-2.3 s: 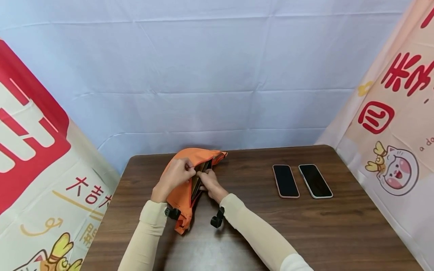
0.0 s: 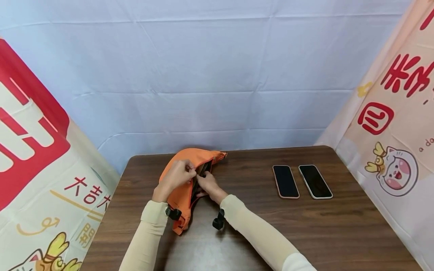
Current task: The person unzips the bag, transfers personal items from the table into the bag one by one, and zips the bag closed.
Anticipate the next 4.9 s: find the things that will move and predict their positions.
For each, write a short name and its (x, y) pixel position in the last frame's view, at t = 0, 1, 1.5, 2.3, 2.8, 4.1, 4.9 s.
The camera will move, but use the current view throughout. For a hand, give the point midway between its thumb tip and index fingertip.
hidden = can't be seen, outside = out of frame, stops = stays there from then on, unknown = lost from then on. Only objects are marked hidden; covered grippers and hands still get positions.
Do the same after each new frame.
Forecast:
right hand: (204, 173) (205, 175) (206, 175) (210, 173) (213, 171) (219, 169) (225, 166)

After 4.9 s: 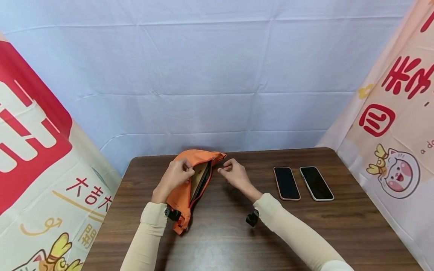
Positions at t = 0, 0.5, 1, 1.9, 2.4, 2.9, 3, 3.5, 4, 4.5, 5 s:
right hand: (226, 168) (229, 166) (233, 165) (243, 163) (246, 163) (249, 162) (250, 162) (253, 161) (257, 160) (261, 160) (265, 160)

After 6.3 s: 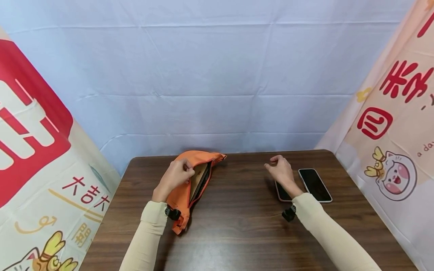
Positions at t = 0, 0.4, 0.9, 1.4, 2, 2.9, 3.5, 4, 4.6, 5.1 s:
right hand: (273, 162) (275, 163) (277, 164) (281, 164) (285, 167) (289, 173) (290, 176) (289, 177) (292, 175) (288, 178)

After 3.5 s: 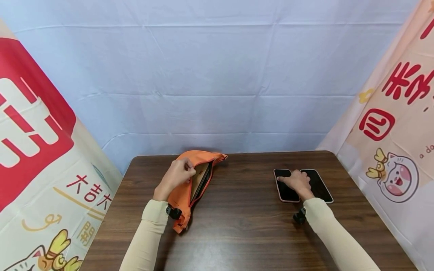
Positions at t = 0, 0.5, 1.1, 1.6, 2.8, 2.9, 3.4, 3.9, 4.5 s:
phone in pink case: (287, 185) (287, 185) (286, 185) (286, 184) (284, 183) (284, 183) (284, 182) (283, 181) (280, 179)
right hand: (292, 177) (290, 178) (293, 176) (289, 178) (290, 174) (290, 173) (289, 173) (288, 172) (285, 170)

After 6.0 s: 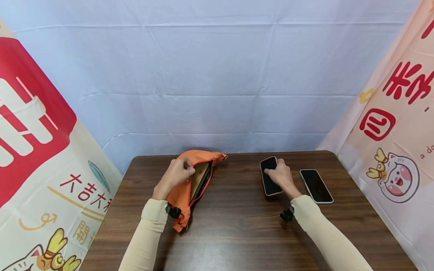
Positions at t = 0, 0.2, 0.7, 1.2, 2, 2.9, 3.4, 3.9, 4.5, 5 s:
phone in pink case: (272, 176) (271, 176) (269, 176) (265, 175) (260, 174) (254, 175) (252, 175) (248, 175) (243, 176) (239, 176)
right hand: (276, 166) (276, 166) (273, 165) (271, 165) (264, 164) (258, 164) (255, 164) (252, 164) (247, 165) (243, 165)

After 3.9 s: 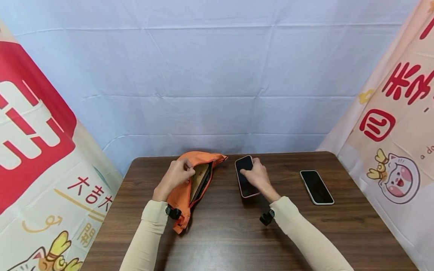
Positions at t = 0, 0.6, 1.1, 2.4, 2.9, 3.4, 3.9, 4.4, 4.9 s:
phone in pink case: (248, 176) (243, 177) (239, 177) (233, 177) (229, 177) (227, 178) (224, 178) (221, 178) (218, 178)
right hand: (252, 165) (247, 166) (243, 166) (236, 166) (233, 166) (230, 167) (227, 166) (225, 167) (223, 167)

